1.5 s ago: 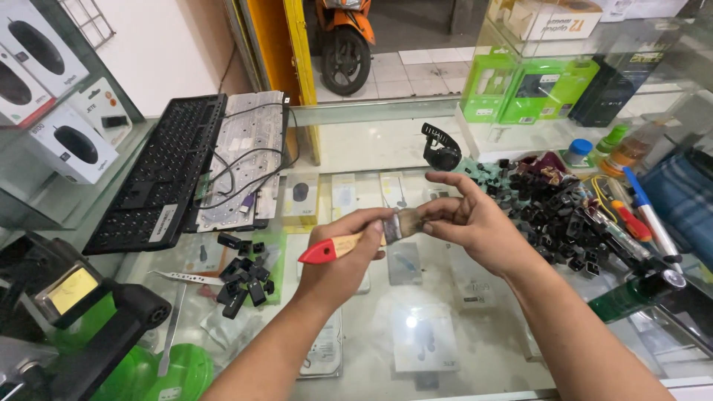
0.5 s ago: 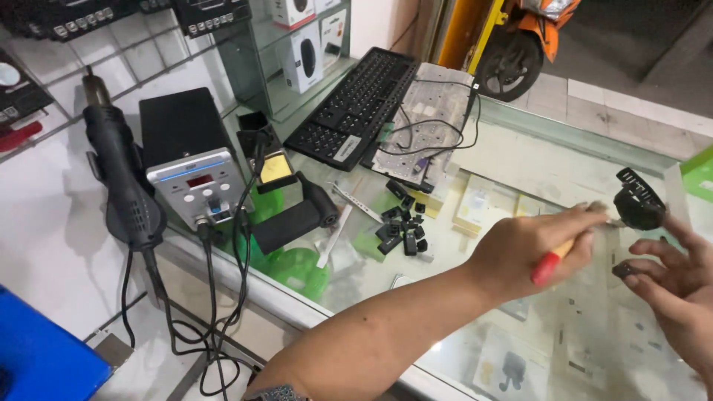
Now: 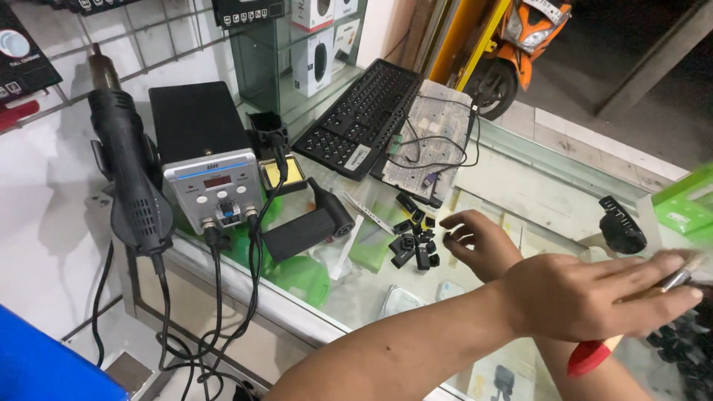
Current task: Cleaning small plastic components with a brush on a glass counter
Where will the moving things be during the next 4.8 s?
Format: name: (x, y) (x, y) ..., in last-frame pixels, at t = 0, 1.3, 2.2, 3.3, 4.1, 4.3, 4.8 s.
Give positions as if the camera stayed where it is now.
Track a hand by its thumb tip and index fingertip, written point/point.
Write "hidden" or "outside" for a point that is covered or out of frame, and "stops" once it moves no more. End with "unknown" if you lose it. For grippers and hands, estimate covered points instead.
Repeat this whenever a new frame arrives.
wooden brush with red handle tip: (629, 315) (604, 360) (576, 273) (568, 260) (583, 285) (585, 284) (605, 297)
small bunch of black keycaps: (414, 236) (401, 273) (388, 237) stops
black keycap: hidden hidden hidden (695, 346) (611, 284) (608, 286) (617, 291)
left hand: (660, 298)/(691, 295) (649, 292)/(621, 324) (601, 249)/(637, 230) (597, 249)/(612, 244) (616, 286)/(634, 273) (616, 287)/(632, 275) (640, 298)/(661, 283)
right hand: (447, 241)/(442, 228) (384, 280)/(381, 261) (601, 267)/(591, 253) (684, 355)/(692, 344) (618, 285)/(602, 266) (617, 286)/(600, 268) (619, 290)/(607, 289)

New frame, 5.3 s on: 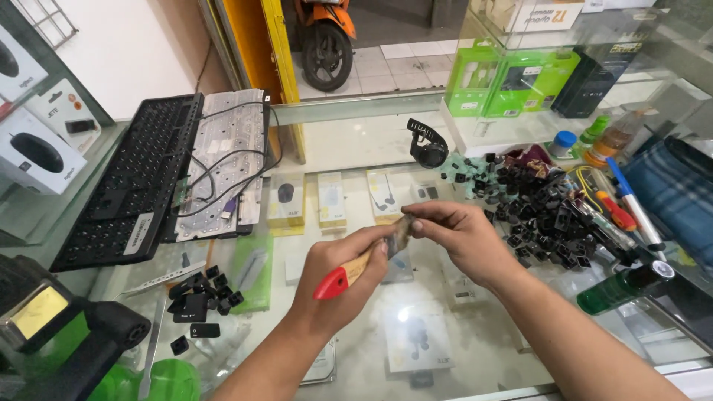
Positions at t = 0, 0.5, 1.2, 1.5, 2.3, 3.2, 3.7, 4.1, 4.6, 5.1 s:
wooden brush with red handle tip: (361, 262) (344, 267) (347, 280) (353, 281) (337, 263) (343, 268) (347, 263) (350, 301) (327, 279) (333, 264)
black keycap: (410, 223) (408, 223) (421, 242) (423, 245) (417, 232) (410, 237) (413, 229) (275, 270) hidden hidden
left hand: (380, 249)/(396, 227) (371, 240)/(389, 217) (376, 266)/(402, 248) (377, 271)/(401, 256) (360, 248)/(384, 228) (371, 256)/(389, 241) (337, 241)/(344, 237) (368, 266)/(362, 234) (333, 232)/(343, 210) (346, 236)/(355, 207)
right hand: (414, 226)/(404, 211) (407, 235)/(402, 214) (417, 241)/(408, 239) (423, 242)/(416, 241) (420, 236)/(414, 216) (415, 244)/(411, 193) (420, 233)/(422, 199) (280, 276)/(271, 274) (359, 226)/(358, 229) (480, 227)/(481, 215)

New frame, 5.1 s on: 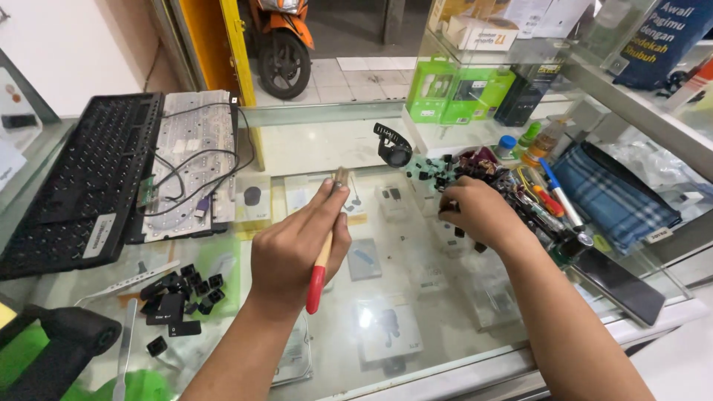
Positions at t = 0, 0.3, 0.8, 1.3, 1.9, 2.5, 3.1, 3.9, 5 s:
wooden brush with red handle tip: (326, 243) (360, 248) (363, 258) (370, 260) (364, 254) (361, 261) (372, 269) (366, 273) (378, 280)
black keycap: (448, 205) (396, 217) (390, 217) (397, 224) (404, 215) (410, 224) (414, 226) (405, 221) hidden
left hand: (337, 217)/(345, 191) (377, 235)/(383, 218) (384, 243)/(392, 221) (390, 243)/(397, 225) (387, 233)/(390, 207) (385, 239)/(396, 223) (389, 249)/(409, 222) (379, 247)/(394, 228) (390, 252)/(400, 236)
right hand: (444, 215)/(444, 205) (399, 223)/(387, 208) (396, 228)/(387, 214) (402, 227)/(401, 193) (408, 218)/(398, 206) (410, 225)/(408, 216) (414, 222)/(403, 216) (415, 215)/(401, 215) (333, 244)/(317, 233)

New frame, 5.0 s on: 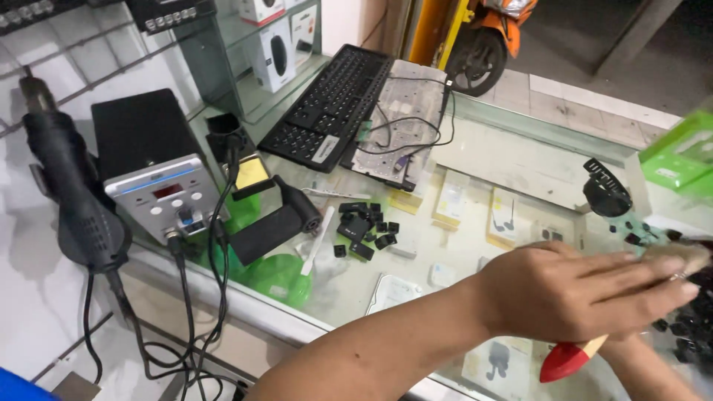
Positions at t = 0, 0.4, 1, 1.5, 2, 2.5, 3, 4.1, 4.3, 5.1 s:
wooden brush with red handle tip: (618, 317) (586, 297) (544, 247) (554, 255) (548, 245) (551, 255) (551, 252) (546, 253) (558, 257) (577, 277)
black keycap: hidden hidden hidden (682, 276) (582, 257) (580, 255) (589, 256) (593, 252) (590, 249) (602, 253)
left hand: (650, 299)/(687, 290) (618, 277)/(647, 254) (566, 240)/(590, 215) (578, 250)/(596, 234) (577, 232)/(594, 222) (585, 252)/(605, 244) (582, 249)/(606, 241) (579, 249)/(594, 239) (588, 255)/(611, 247) (610, 271)/(627, 263)
right hand: (520, 255)/(509, 236) (401, 217)/(394, 198) (688, 282)/(687, 270) (676, 280)/(677, 272) (594, 256)/(574, 246) (590, 258)/(573, 246) (594, 265)/(598, 223) (600, 254)/(587, 242) (602, 250)/(587, 238) (616, 239)/(592, 266)

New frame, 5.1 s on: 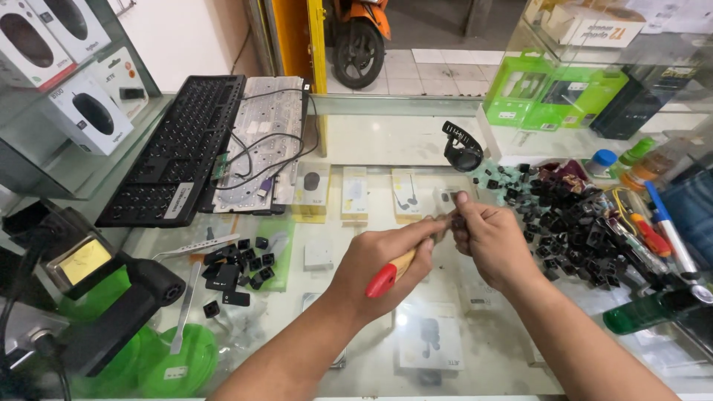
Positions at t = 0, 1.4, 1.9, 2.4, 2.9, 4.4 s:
wooden brush with red handle tip: (409, 257) (350, 240) (477, 248) outside (521, 188) (489, 224)
black keycap: hidden hidden hidden (537, 235) (416, 203) (400, 222)
left hand: (430, 242)/(446, 227) (380, 232)/(362, 172) (528, 307)/(485, 176) (527, 257)/(530, 257) (411, 212)/(410, 190) (406, 225)/(404, 212)
right hand: (462, 194)/(452, 226) (311, 230)/(308, 217) (458, 252)/(466, 259) outside/(710, 300) (493, 186)/(483, 166) (450, 220)/(445, 205)

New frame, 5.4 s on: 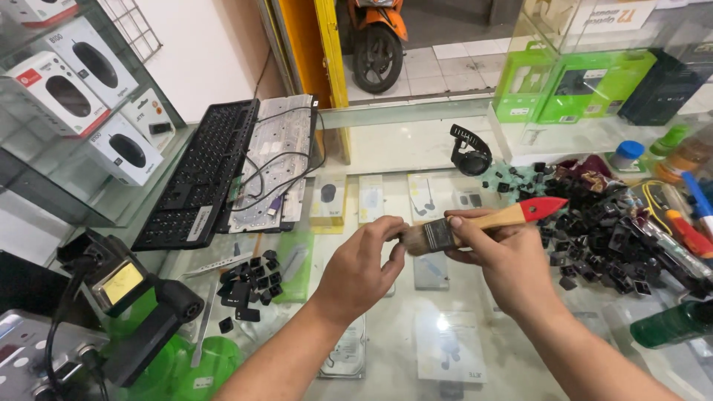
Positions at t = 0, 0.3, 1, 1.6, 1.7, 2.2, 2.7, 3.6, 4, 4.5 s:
wooden brush with red handle tip: (485, 223) (487, 223) (502, 245) (507, 231) (499, 233) (490, 229) (509, 220) (501, 227) (503, 227) (530, 194)
left hand: (401, 242)/(401, 216) (399, 246)/(397, 224) (399, 239)/(403, 227) (391, 243)/(401, 225) (395, 238)/(396, 219) (392, 231)/(399, 220) (389, 231)/(399, 221) (400, 249)/(402, 230) (405, 250)/(404, 232) (228, 277)/(232, 276)
right hand: (451, 220)/(449, 216) (450, 217)/(451, 211) (451, 233)/(449, 217) (463, 224)/(459, 209) (458, 226)/(455, 213) (451, 226)/(449, 213) (466, 208)/(464, 196) (457, 222)/(456, 207) (463, 223)/(455, 213) (501, 193)/(501, 179)

